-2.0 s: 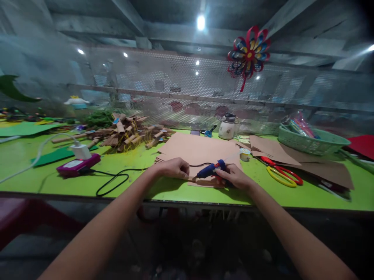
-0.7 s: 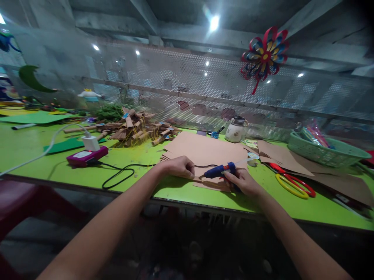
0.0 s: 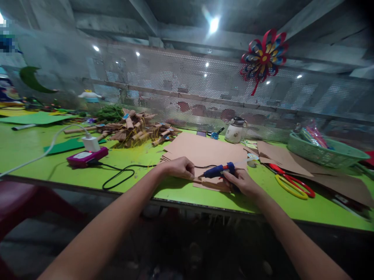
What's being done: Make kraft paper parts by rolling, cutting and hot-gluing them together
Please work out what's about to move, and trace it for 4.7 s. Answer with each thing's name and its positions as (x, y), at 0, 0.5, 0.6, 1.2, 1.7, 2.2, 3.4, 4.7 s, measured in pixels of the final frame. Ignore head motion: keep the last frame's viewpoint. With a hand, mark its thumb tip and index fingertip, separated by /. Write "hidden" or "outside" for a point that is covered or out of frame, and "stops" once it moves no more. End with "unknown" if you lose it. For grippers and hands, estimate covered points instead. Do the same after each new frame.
blue hot glue gun: (221, 170) (220, 171) (221, 171) (219, 170) (224, 169) (229, 164) (225, 166) (225, 166)
rolled kraft paper tube: (193, 179) (194, 179) (194, 179) (194, 179) (193, 177) (193, 170) (190, 172) (188, 172)
left hand: (192, 179)/(192, 179) (194, 179)/(192, 179) (194, 179)/(192, 179) (194, 180)/(192, 179) (193, 178)/(192, 177) (197, 171)/(195, 171) (199, 169)/(196, 176) (198, 171)/(195, 176)
right hand: (224, 174)/(225, 181) (224, 174)/(226, 184) (225, 174)/(226, 182) (223, 173)/(224, 181) (228, 172)/(227, 180) (234, 166)/(228, 173) (231, 167)/(227, 175) (229, 170)/(229, 177)

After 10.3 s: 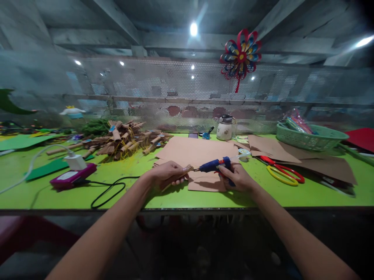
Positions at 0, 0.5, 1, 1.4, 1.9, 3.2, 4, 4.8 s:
left hand: (189, 171)/(189, 180) (191, 174)/(193, 181) (189, 177)/(194, 182) (187, 178)/(192, 185) (188, 177)/(191, 186) (187, 177)/(190, 187) (188, 177)/(191, 187) (193, 177)/(188, 183)

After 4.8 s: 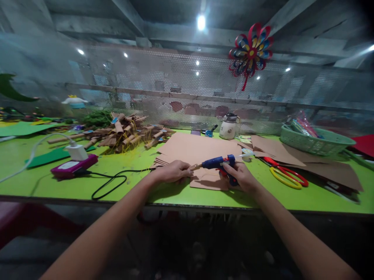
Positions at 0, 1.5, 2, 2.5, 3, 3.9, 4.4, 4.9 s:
blue hot glue gun: (220, 163) (228, 155) (225, 158) (223, 160) (234, 151) (236, 122) (190, 131) (196, 135)
rolled kraft paper tube: (185, 170) (187, 166) (189, 163) (189, 164) (190, 165) (193, 172) (193, 177) (193, 177)
left hand: (196, 174)/(190, 179) (192, 166)/(193, 171) (191, 164)/(193, 166) (192, 164)/(192, 167) (192, 166)/(193, 170) (195, 173)/(196, 176) (197, 178)/(193, 182) (198, 177)/(193, 181)
right hand: (224, 166)/(221, 173) (232, 157)/(228, 164) (230, 160)/(228, 170) (228, 160)/(224, 168) (238, 153)/(233, 159) (232, 125)/(234, 129) (192, 132)/(193, 130) (191, 138)/(193, 134)

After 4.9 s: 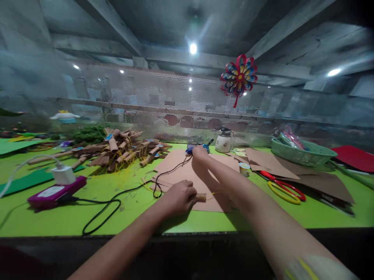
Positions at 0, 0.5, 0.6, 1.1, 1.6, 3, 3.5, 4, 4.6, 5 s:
rolled kraft paper tube: (195, 198) (194, 189) (195, 191) (191, 188) (191, 194) (191, 187) (195, 169) (189, 165) stops
small kraft paper sheet: (202, 194) (202, 194) (202, 194) (202, 194) (202, 194) (212, 193) (229, 184) (227, 187) stops
left hand: (200, 198)/(195, 202) (198, 192)/(197, 197) (198, 193)/(199, 196) (196, 192)/(195, 192) (196, 197)/(197, 194) (194, 191)/(196, 186) (200, 171)/(200, 167) (195, 169)/(192, 164) stops
right hand: (190, 154)/(191, 149) (219, 174)/(219, 178) (226, 188)/(226, 191) (224, 211)/(226, 213) (221, 215)/(219, 217) (228, 214)/(222, 217) (250, 198)/(250, 197) (251, 199)/(252, 200) (257, 194)/(257, 196) (255, 197)/(254, 198)

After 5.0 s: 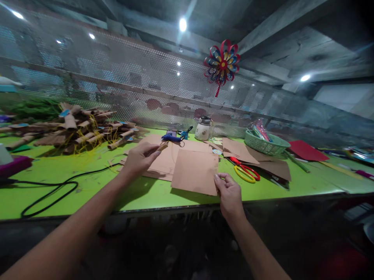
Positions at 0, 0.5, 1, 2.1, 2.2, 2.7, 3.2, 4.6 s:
rolled kraft paper tube: (158, 149) (158, 148) (158, 148) (158, 151) (159, 151) (168, 174) (160, 152) (166, 166)
small kraft paper sheet: (196, 172) (197, 172) (197, 170) (176, 192) (176, 192) (177, 193) (176, 194) (169, 198)
left hand: (162, 153)/(162, 148) (163, 154)/(163, 149) (162, 154)/(162, 149) (161, 155)/(162, 153) (163, 156)/(164, 153) (170, 175)/(173, 172) (165, 158)/(164, 154) (171, 168)/(171, 166)
right hand: (216, 177)/(216, 178) (213, 178)/(215, 180) (212, 178)/(216, 184) (178, 217)/(178, 233) (183, 225)/(187, 236) (197, 213)/(191, 199) (176, 216)/(171, 215) (201, 208)/(191, 202)

